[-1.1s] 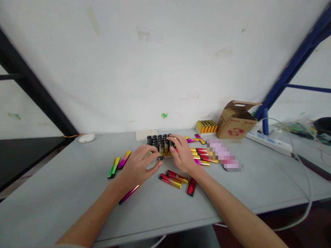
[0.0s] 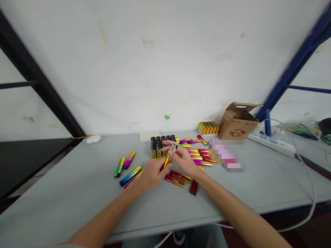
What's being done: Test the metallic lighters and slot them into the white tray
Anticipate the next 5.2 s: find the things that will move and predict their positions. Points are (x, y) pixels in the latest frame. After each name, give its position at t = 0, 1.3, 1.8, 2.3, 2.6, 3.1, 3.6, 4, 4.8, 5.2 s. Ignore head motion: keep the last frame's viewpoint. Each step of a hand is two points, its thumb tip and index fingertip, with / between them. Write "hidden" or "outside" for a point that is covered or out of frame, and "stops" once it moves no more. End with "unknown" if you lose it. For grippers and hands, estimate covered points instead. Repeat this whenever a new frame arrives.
silver and gold lighter: (170, 156) (169, 154) (146, 145) (134, 133) (131, 138) (138, 139) (146, 140) (154, 141) (169, 144) (171, 145)
left hand: (172, 164)/(167, 172) (172, 161)/(171, 154) (152, 148)/(153, 146) (130, 125)/(138, 133) (130, 130)/(133, 141) (136, 131)/(139, 142) (145, 132)/(148, 145) (155, 137)/(158, 139) (168, 149)/(168, 144) (156, 143)/(152, 136)
right hand: (169, 151)/(162, 152) (169, 154)/(171, 152) (194, 133)/(190, 133) (187, 143)/(183, 143) (187, 143)/(183, 143) (187, 144)/(182, 144) (186, 144)/(182, 144) (186, 141)/(183, 142) (172, 140)/(171, 140) (173, 144)/(171, 141)

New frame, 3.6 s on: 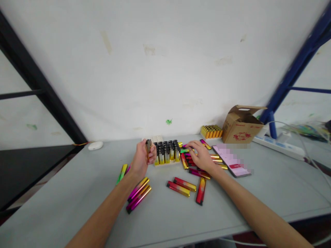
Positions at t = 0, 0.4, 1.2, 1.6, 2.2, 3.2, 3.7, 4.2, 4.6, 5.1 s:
silver and gold lighter: (148, 147) (157, 147) (173, 151) (175, 151) (172, 155) (176, 153) (178, 156) stops
left hand: (148, 138)/(151, 151) (158, 143)/(161, 145) (172, 155)/(172, 150) (159, 149)/(155, 142) (160, 167)/(155, 143) (161, 164)/(157, 146) (162, 163)/(159, 144) (161, 167)/(160, 147) (160, 167)/(159, 147) (160, 170)/(159, 148)
right hand: (190, 149)/(185, 149) (190, 147)/(186, 147) (176, 146)/(174, 145) (176, 150)/(174, 147) (173, 157)/(172, 154) (176, 153)/(175, 151) (178, 161)/(180, 137) (179, 163)/(179, 147) (177, 164)/(178, 146) (176, 167)/(178, 146)

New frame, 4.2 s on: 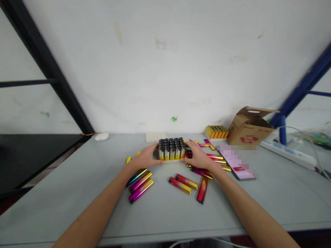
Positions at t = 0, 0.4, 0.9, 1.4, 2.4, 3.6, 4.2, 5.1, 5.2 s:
pair of red and gold lighters: (184, 183) (184, 183) (184, 183) (184, 183) (172, 175) (196, 153) (193, 151) hidden hidden
left hand: (164, 162)/(164, 143) (163, 162)/(163, 143) (163, 165)/(163, 144) (162, 166)/(162, 146) (162, 166)/(161, 147) (163, 166)/(161, 148) (160, 166)/(158, 148) (161, 165)/(158, 141) (161, 165)/(158, 141)
right hand: (182, 160)/(182, 144) (180, 161)/(182, 143) (178, 164)/(182, 144) (191, 149)/(195, 154) (172, 179)/(172, 175) (195, 148)/(194, 141) (186, 157)/(187, 140) (189, 147)/(185, 144) (190, 146)/(186, 144)

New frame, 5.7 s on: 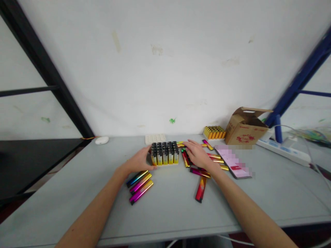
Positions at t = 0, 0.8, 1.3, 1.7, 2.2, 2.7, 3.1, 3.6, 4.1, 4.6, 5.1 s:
green and gold lighter: (181, 145) (181, 145) (181, 145) (181, 145) (181, 145) (178, 144) (178, 138) (179, 131) (199, 139) (196, 146) hidden
left hand: (157, 167)/(157, 146) (156, 166)/(157, 148) (157, 166)/(157, 149) (158, 162)/(152, 137) (160, 164)/(154, 139) (160, 166)/(157, 146) (160, 165)/(157, 146) (160, 166)/(157, 146) (158, 169)/(157, 145) (157, 169)/(157, 147) (156, 167)/(154, 149)
right hand: (187, 149)/(182, 144) (181, 153)/(177, 148) (181, 155)/(179, 147) (181, 155)/(179, 148) (185, 145)/(184, 141) (178, 147)/(177, 145) (176, 143)/(174, 143) (183, 135)/(181, 135) (200, 143)/(199, 144) (199, 148)/(197, 148) (201, 147)/(200, 148)

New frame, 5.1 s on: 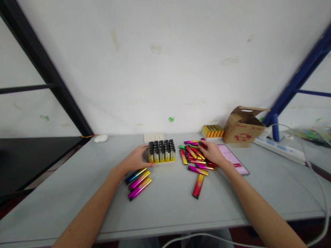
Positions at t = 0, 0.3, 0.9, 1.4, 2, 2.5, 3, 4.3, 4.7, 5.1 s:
white tray filled with lighters: (161, 152) (161, 152) (161, 152) (161, 152) (161, 152) (162, 152) (161, 148) (164, 137) (173, 133) (175, 132)
empty white tray: (154, 137) (154, 137) (154, 137) (154, 137) (154, 137) (154, 137) hidden (139, 141) stops
left hand: (154, 165)/(152, 147) (154, 164)/(152, 146) (156, 165)/(155, 148) (156, 164)/(154, 148) (151, 156)/(150, 141) (142, 140)/(146, 139) unknown
right hand: (199, 146)/(198, 146) (197, 145)/(195, 140) (197, 147)/(196, 144) (198, 145)/(198, 138) (170, 166)/(168, 143) (169, 165)/(167, 146) (167, 160)/(170, 147) (168, 147)/(174, 136) (178, 142)/(182, 134) (185, 137)/(188, 137)

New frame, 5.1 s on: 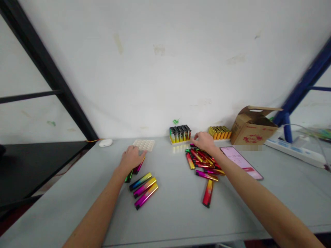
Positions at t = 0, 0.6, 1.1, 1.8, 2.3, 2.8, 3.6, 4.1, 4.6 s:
empty white tray: (144, 145) (144, 145) (144, 145) (170, 158) (172, 163) (175, 164) stops
left hand: (145, 151)/(139, 151) (146, 151)/(139, 151) (146, 150)/(141, 151) (165, 161)/(163, 163) (168, 171)/(166, 156) (174, 173)/(171, 158) stops
right hand: (191, 140)/(194, 140) (170, 147)/(169, 149) (172, 144)/(172, 144) (179, 165)/(175, 157) (187, 157)/(184, 154) (192, 153)/(195, 156) (195, 143)/(193, 145) (194, 141)/(189, 145) (195, 142)/(198, 154)

